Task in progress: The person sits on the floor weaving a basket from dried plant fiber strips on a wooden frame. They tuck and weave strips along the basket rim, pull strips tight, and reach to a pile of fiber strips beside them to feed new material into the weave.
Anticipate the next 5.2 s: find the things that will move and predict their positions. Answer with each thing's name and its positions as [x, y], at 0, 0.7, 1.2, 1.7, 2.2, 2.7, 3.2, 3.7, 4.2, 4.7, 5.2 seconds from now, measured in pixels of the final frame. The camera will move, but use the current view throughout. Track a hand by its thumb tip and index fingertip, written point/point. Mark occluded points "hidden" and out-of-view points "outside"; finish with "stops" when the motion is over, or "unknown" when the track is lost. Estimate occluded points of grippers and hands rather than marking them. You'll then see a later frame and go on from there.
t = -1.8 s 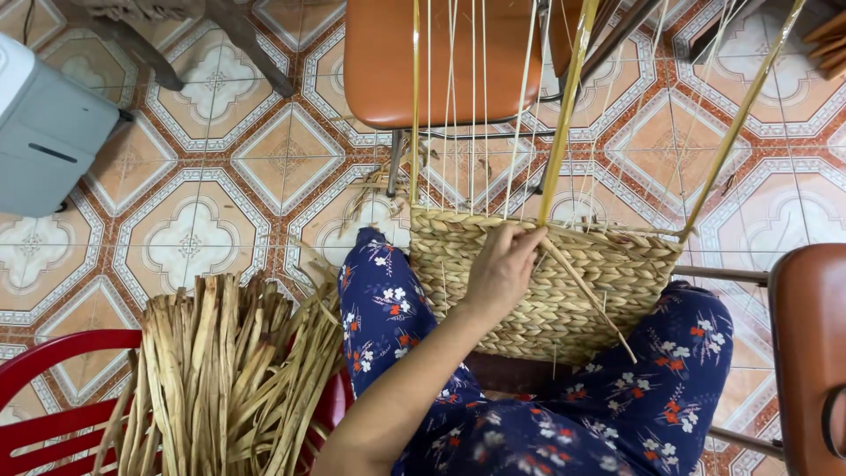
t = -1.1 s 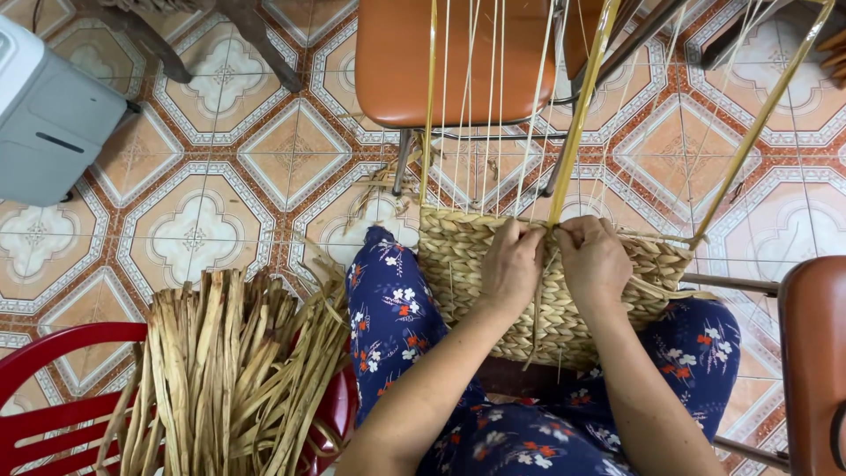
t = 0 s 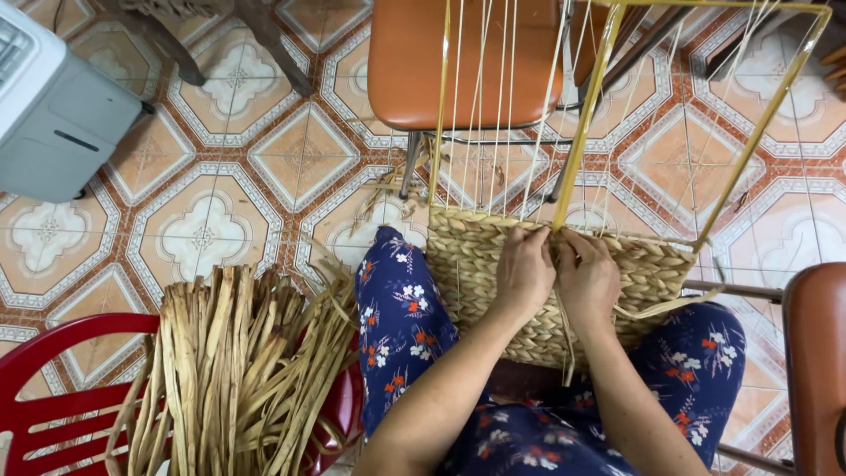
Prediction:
short dried fiber strip: [566, 328] [570, 317] [559, 318] [553, 299] [580, 270] [579, 270] [574, 263] [603, 287] [595, 245] [545, 253] [551, 278]
pale dried fiber strip: [641, 313] [591, 310] [596, 288] [596, 288] [677, 305] [599, 264] [598, 260] [618, 241] [621, 239] [673, 276] [668, 275]
left hand: [546, 247]/[544, 230] [542, 234]/[539, 234] [548, 236]/[541, 243] [510, 236]/[511, 225] [534, 249]/[550, 232] [546, 240]/[535, 239] [549, 231]/[538, 234] [541, 231]/[538, 231] [565, 245]/[575, 223] [552, 240]/[557, 234] [551, 247]/[558, 237]
right hand: [564, 243]/[568, 229] [564, 256]/[553, 236] [608, 255]/[624, 236] [626, 261]/[641, 261] [582, 282]/[582, 280] [594, 259]/[603, 252] [583, 266]/[604, 258] [617, 251]/[627, 245] [617, 255]/[625, 249] [598, 232]/[598, 226] [592, 221]/[601, 202]

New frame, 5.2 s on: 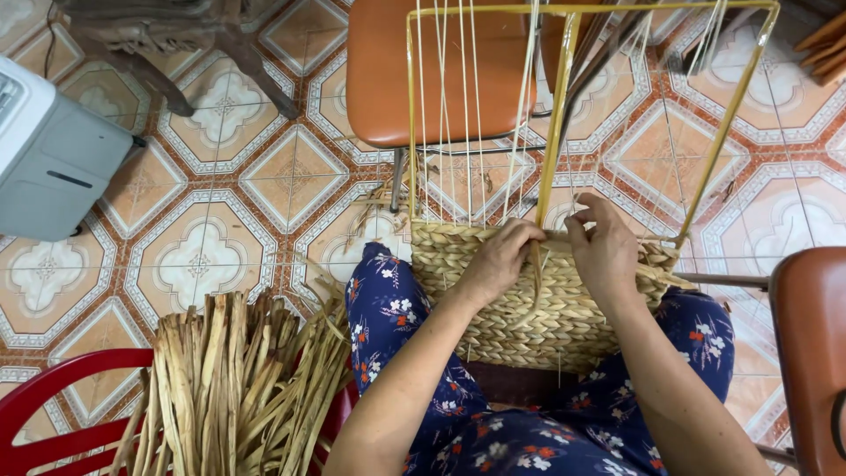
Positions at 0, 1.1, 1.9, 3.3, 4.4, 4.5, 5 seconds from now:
short dried fiber strip: [537, 280] [598, 201] [612, 237] [675, 252] [595, 299] [594, 298] [583, 270]
pale dried fiber strip: [648, 271] [657, 297] [598, 268] [653, 263] [597, 246] [598, 246] [628, 262]
left hand: [534, 249]/[540, 240] [544, 229]/[545, 223] [553, 224]/[556, 220] [561, 241]/[561, 235] [573, 238]/[575, 237] [575, 234]/[575, 236] [573, 242]/[569, 227]
right hand: [570, 222]/[579, 203] [564, 245]/[560, 240] [615, 248]/[636, 239] [585, 238]/[581, 233] [584, 260]/[604, 249] [587, 262]/[610, 258] [591, 283]/[600, 279]

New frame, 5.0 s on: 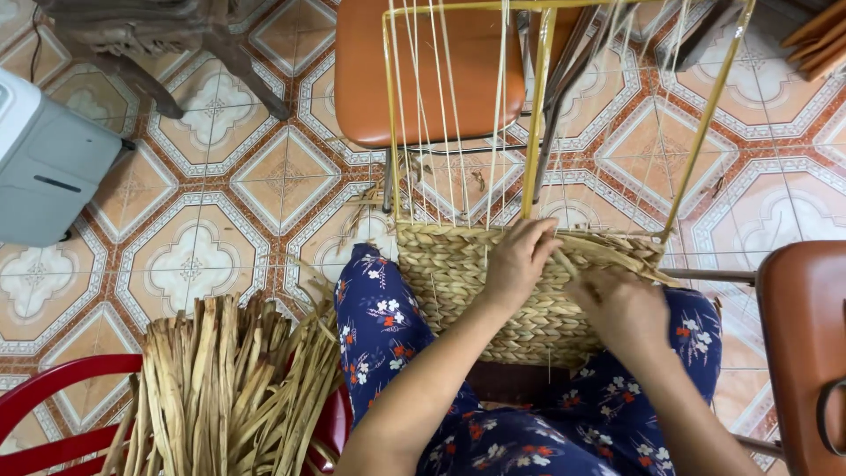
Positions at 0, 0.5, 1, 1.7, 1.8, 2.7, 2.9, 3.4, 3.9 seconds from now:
short dried fiber strip: [571, 267] [613, 195] [632, 234] [610, 239] [608, 239] [598, 256] [593, 264] [604, 270] hidden
pale dried fiber strip: [615, 258] [576, 243] [584, 278] [578, 270] [571, 268] hidden hidden hidden hidden
long dried fiber strip: hidden hidden hidden hidden hidden [703, 209] [696, 163] [718, 285] [715, 269]
left hand: [560, 240]/[556, 224] [558, 229]/[553, 233] [564, 229]/[562, 235] [573, 238]/[565, 223] [567, 229]/[559, 229] [573, 237]/[571, 234] [570, 226]/[565, 225] [583, 238]/[590, 236] [583, 237]/[576, 213]
right hand: [579, 279]/[588, 275] [592, 237]/[588, 231] [588, 241]/[591, 234] [574, 287]/[589, 275] [575, 283]/[587, 272] [599, 217]/[597, 205] [647, 224]/[633, 229] [616, 255]/[623, 241] [589, 265]/[617, 257]

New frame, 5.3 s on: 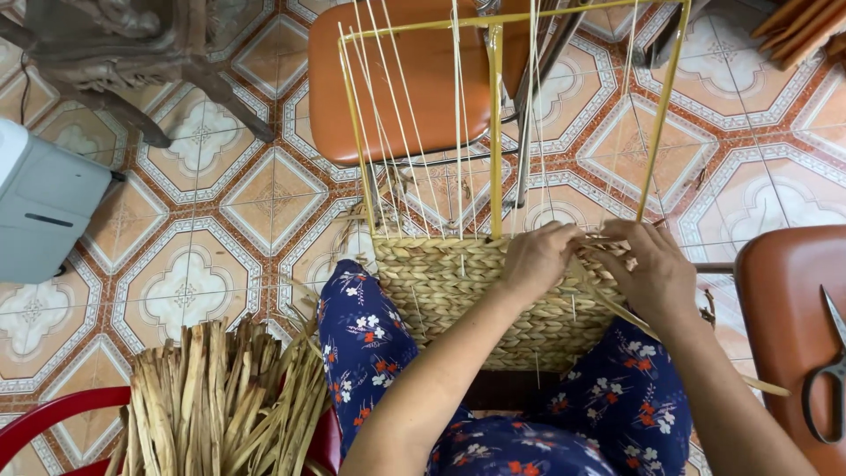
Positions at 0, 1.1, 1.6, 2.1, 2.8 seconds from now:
long dried fiber strip: [641, 324] [624, 300] [619, 292] [692, 340] [614, 286]
left hand: [576, 238]/[584, 236] [586, 240]/[585, 237] [574, 242]/[573, 221] [563, 230]/[561, 226] [585, 241]/[589, 235]
right hand: [597, 252]/[608, 230] [608, 247]/[625, 241] [610, 251]/[624, 245] [582, 242]/[587, 226] [612, 244]/[625, 240]

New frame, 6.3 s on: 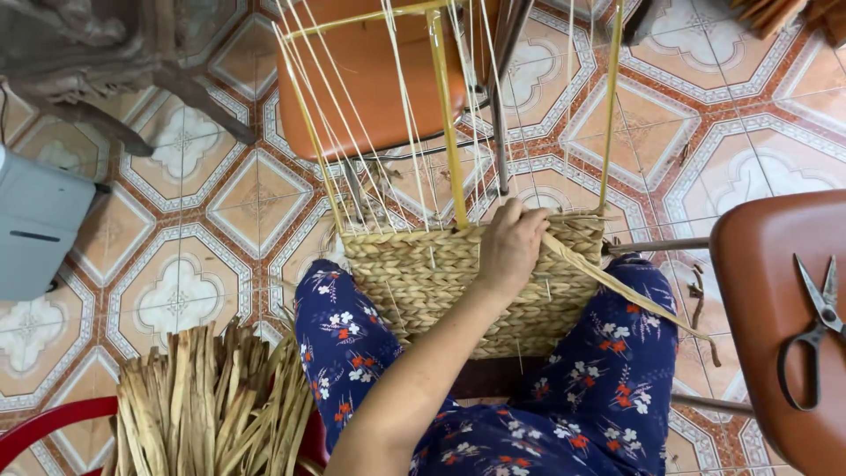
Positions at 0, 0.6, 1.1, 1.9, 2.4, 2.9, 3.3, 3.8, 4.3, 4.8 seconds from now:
long dried fiber strip: [621, 288] [699, 246] [693, 253] [604, 277] [627, 331] [622, 322] [652, 238] [711, 240] [727, 135] [729, 271]
left hand: [549, 226]/[547, 211] [543, 241]/[538, 235] [545, 218]/[538, 215] [558, 217]/[557, 214] [577, 232]/[584, 225] [553, 227]/[545, 223] [565, 214]/[559, 213] [570, 218]/[557, 215] [568, 225]/[567, 217] [576, 222]/[576, 213]
right hand: [750, 254]/[747, 239] [553, 226]/[560, 214] [572, 263]/[583, 252] [607, 215]/[592, 212] [618, 242]/[618, 231] [598, 243]/[621, 231] [583, 253]/[589, 233] [600, 237]/[599, 225] [623, 226]/[610, 224] [592, 236]/[595, 220]

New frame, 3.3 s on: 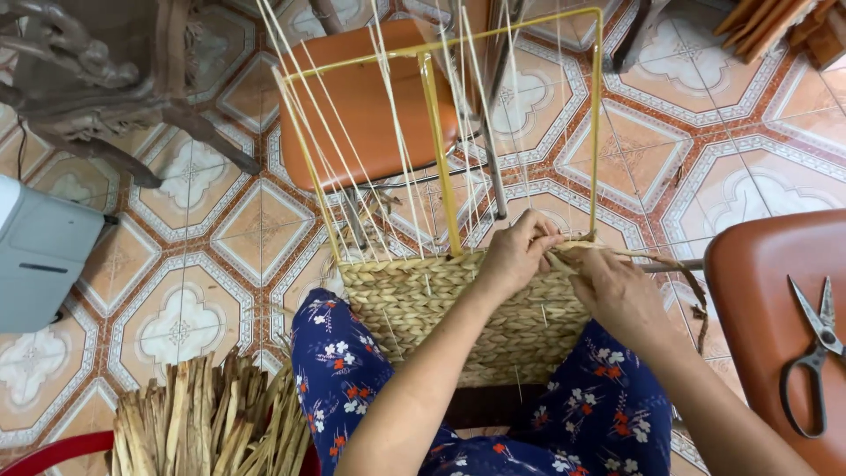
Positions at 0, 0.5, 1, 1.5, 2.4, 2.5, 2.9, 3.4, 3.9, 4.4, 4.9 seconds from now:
long dried fiber strip: [641, 258] [698, 260] [710, 158] [717, 291] [645, 254] [657, 231] [672, 284] [625, 260] [583, 251] [579, 247] [670, 204]
left hand: [556, 235]/[551, 234] [561, 238]/[549, 235] [559, 245]/[559, 238] [568, 242]/[567, 233] [585, 255]/[584, 244] [584, 252]/[581, 245] [572, 268]/[577, 258] [566, 259]/[570, 250] [560, 259]/[563, 252] [576, 250]/[570, 238] [566, 236]/[559, 218]
right hand: [575, 273]/[581, 253] [589, 257]/[588, 246] [613, 246]/[600, 244] [582, 256]/[585, 241] [670, 261]/[668, 245] [718, 238]/[703, 227] [644, 246]/[640, 234] [603, 240]/[601, 229] [583, 240]/[581, 229] [602, 218]/[582, 239] [627, 211]/[624, 216]

